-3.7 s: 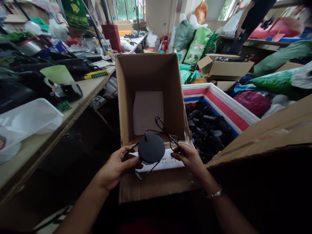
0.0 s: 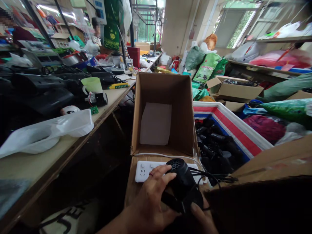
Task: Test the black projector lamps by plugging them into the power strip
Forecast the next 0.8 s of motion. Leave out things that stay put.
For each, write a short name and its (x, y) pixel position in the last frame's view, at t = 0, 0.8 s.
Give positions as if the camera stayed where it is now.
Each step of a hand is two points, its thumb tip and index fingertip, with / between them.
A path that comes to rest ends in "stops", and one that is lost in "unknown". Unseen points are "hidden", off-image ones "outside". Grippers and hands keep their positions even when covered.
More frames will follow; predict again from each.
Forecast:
left hand: (179, 212)/(176, 177) (163, 191)/(165, 177)
right hand: (194, 202)/(192, 186) (182, 201)/(187, 184)

